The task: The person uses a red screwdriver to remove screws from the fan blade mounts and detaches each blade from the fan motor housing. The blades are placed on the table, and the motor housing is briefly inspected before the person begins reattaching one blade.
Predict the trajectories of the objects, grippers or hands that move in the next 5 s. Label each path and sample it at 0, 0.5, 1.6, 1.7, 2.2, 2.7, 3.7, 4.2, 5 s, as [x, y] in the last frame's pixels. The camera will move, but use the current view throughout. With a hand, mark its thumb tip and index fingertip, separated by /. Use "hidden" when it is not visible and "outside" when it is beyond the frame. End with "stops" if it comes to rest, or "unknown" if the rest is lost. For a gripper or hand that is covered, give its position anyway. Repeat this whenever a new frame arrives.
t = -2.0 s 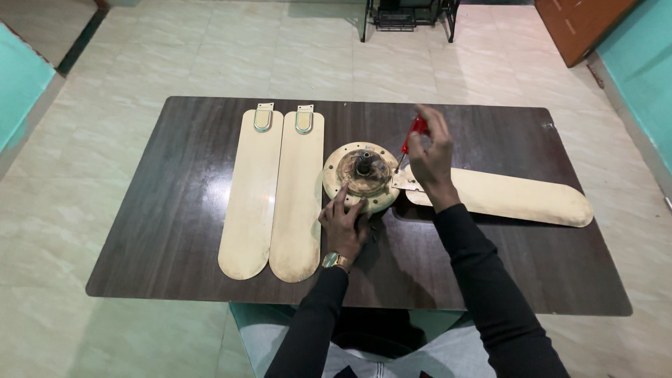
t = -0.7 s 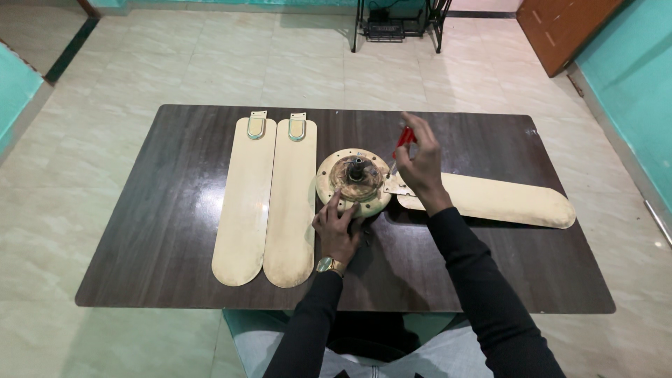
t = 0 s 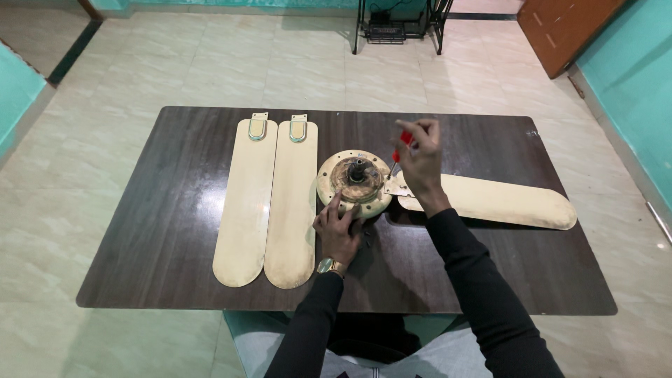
red screwdriver: [399, 152] [397, 154] [407, 151] [407, 152] [408, 153] [412, 158] [425, 261] [417, 261] [417, 261]
right hand: [392, 141]/[398, 126] [393, 143]/[401, 119] [404, 142]/[408, 117] [394, 143]/[406, 124] [398, 138]/[406, 123] [400, 149]/[407, 127] [403, 269]/[414, 267] [405, 231]/[418, 230] [386, 179]/[389, 169]

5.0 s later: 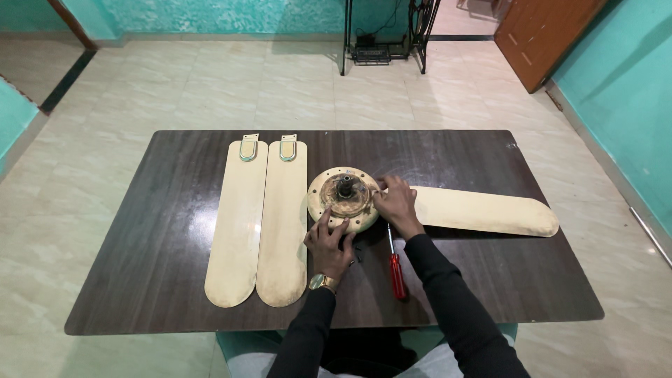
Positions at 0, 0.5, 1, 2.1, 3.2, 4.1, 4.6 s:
cream fan blade: [469, 211] [469, 211] [469, 211] [469, 211] [482, 211] [384, 232] [384, 232]
small metal screw: [377, 191] [377, 190] [377, 231] [370, 259] hidden hidden hidden
left hand: [352, 237]/[349, 223] [352, 237]/[349, 223] [350, 236]/[344, 221] [366, 265]/[368, 258] [340, 262]/[335, 256] [284, 245]/[286, 229] [271, 253]/[282, 230]
right hand: [376, 194]/[378, 184] [378, 189]/[376, 183] [382, 233]/[384, 225] [376, 259]/[374, 258] [461, 223]/[464, 214] [460, 249]/[459, 237] [457, 251]/[457, 240]

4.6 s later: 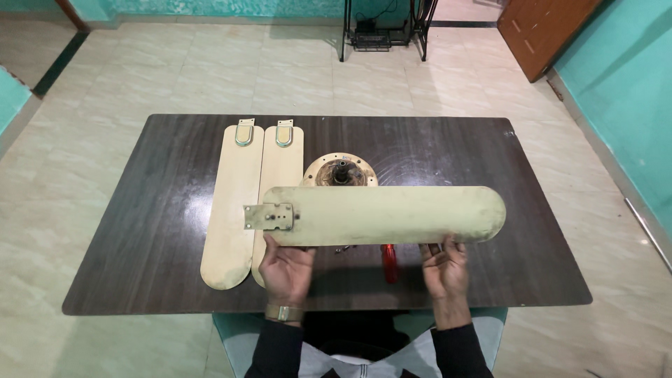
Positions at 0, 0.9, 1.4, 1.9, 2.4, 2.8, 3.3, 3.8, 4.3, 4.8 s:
cream fan blade: [379, 215] [381, 236] [367, 241] [333, 228] [263, 203] [219, 204] [183, 195] [189, 196] stops
left hand: [267, 236]/[278, 214] [275, 239]/[293, 217] [314, 259]/[307, 246] [272, 238]/[268, 226] [281, 262]/[270, 244] [214, 282]/[220, 271] [158, 260]/[159, 250] [166, 258]/[142, 254] [170, 264]/[155, 257] [245, 232]/[223, 217]
right hand: [451, 237]/[451, 227] [470, 246]/[460, 218] [451, 257]/[441, 231] [444, 249]/[446, 229] [315, 290]/[318, 256] [260, 282]/[256, 265] [302, 285]/[308, 257] [305, 283]/[310, 257] [305, 282]/[310, 257] [381, 200]/[391, 190]

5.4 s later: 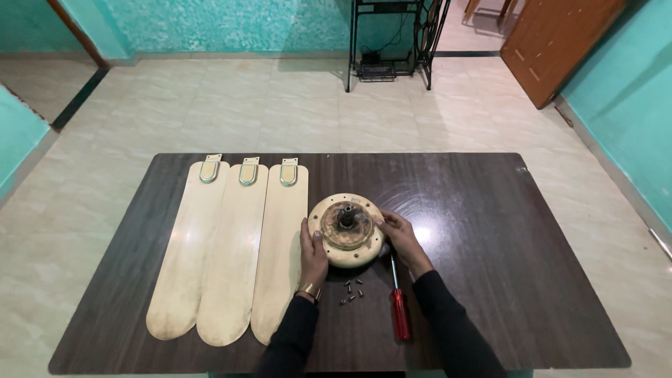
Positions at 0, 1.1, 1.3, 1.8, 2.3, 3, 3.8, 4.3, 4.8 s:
right hand: [378, 221]/[376, 212] [354, 225]/[358, 202] [358, 218]/[351, 202] [361, 227]/[360, 220] [360, 226]/[364, 214] [380, 221]/[379, 212] [356, 213]/[353, 213] [342, 204]/[356, 216] [393, 205]/[392, 220]

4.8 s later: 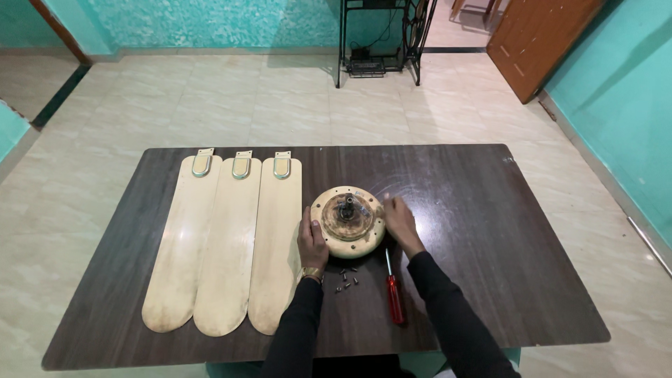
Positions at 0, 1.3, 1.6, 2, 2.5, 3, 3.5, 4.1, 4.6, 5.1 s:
round fan motor housing: [346, 222] [359, 229] [356, 234] [359, 241] [352, 248] [352, 249] [356, 252] [353, 258] [348, 266] [350, 289]
left hand: [313, 221]/[308, 207] [307, 205]/[318, 194] [313, 217]/[314, 197] [312, 225]/[317, 205] [301, 227]/[320, 211] [296, 231]/[309, 216] [318, 234]/[312, 206] [287, 248]/[303, 221] [288, 235]/[317, 219] [303, 281]/[289, 216]
right hand: [387, 196]/[386, 211] [405, 234]/[402, 201] [398, 214]/[390, 197] [403, 228]/[398, 205] [393, 257]/[388, 202] [403, 234]/[393, 206] [409, 232]/[380, 225] [414, 239]/[389, 222] [409, 262]/[377, 244] [404, 238]/[373, 224]

